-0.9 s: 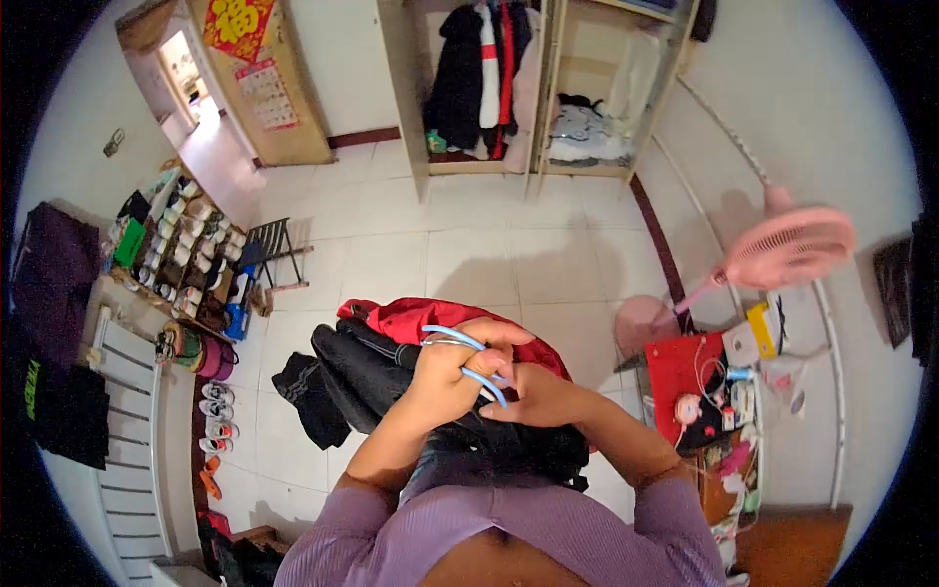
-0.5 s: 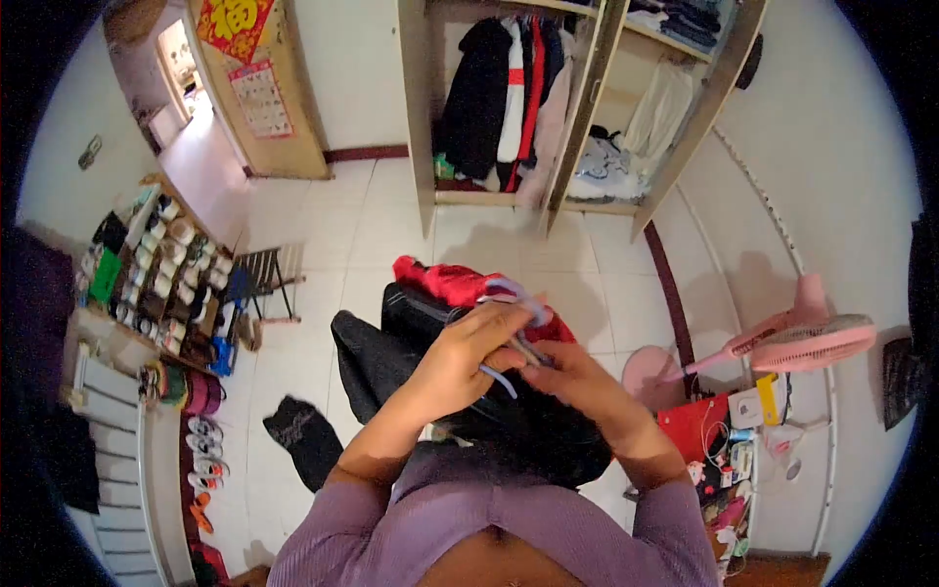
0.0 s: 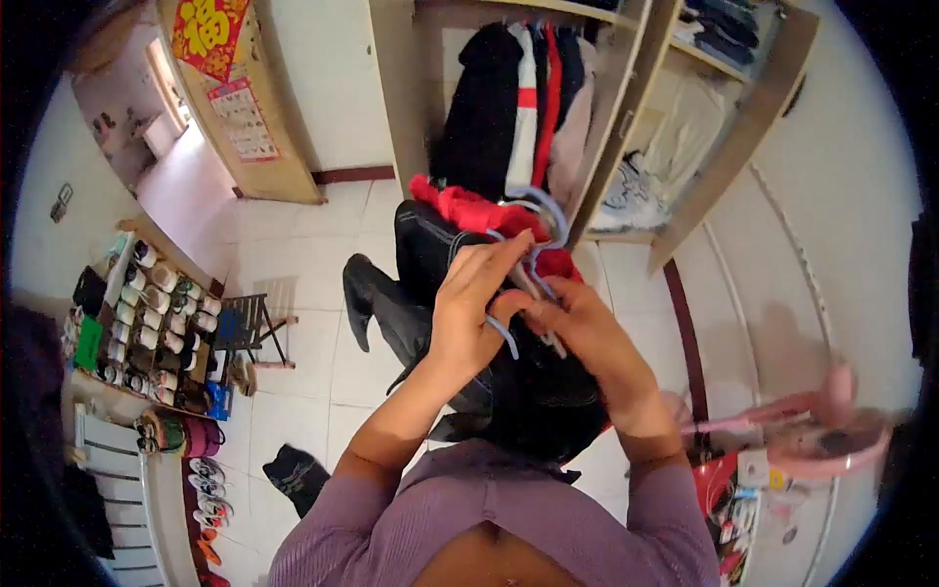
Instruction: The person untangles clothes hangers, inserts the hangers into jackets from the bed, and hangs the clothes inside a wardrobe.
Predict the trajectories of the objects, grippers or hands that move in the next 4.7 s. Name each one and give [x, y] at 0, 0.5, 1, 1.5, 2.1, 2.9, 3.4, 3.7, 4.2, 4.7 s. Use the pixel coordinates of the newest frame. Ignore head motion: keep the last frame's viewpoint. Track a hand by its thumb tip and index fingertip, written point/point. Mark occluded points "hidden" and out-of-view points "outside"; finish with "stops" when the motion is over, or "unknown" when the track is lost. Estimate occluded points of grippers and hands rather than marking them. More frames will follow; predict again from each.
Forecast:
red jacket on blue hanger: [481, 217] [515, 76] [467, 59] [475, 60] [481, 55] [490, 19] stops
black denim jacket on white hanger: [440, 264] [527, 72] [467, 1] [479, 1] [479, 2] [470, 30] [475, 54] [476, 65] [466, 28] [466, 28]
dark jacket on blue hanger: [411, 335] [450, 140] [434, 81] [445, 64] [447, 58] [439, 63] [481, 73] [489, 71] [478, 86] [467, 88]
left hand: [533, 283]/[525, 241] [499, 128]/[500, 131] [490, 74]/[486, 70] [495, 57]/[491, 53] [487, 48]/[484, 47] [481, 56]/[478, 53] [479, 65]/[480, 56] [478, 59]/[478, 53] [480, 41]/[479, 41] [448, 86]/[438, 84]
right hand: [525, 305]/[525, 310] [543, 77]/[532, 85] [489, 47]/[483, 51] [489, 30]/[486, 32] [494, 29]/[496, 26] [481, 42]/[478, 49] [486, 18]/[488, 24] [484, 33]/[487, 38] [489, 90]/[488, 89] [495, 76]/[497, 68]

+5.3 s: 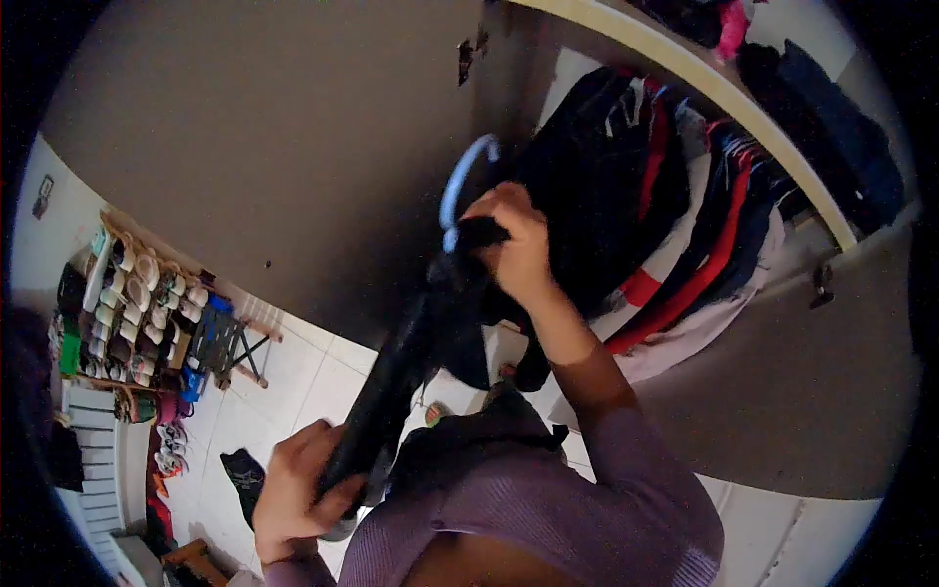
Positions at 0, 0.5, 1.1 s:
dark jacket on blue hanger: [411, 367] [578, 192] [589, 157]
left hand: [359, 482]/[348, 434] [574, 198]/[562, 169] [603, 170]/[591, 139]
right hand: [471, 245]/[465, 216] [596, 92]/[589, 84] [610, 120]/[616, 109]

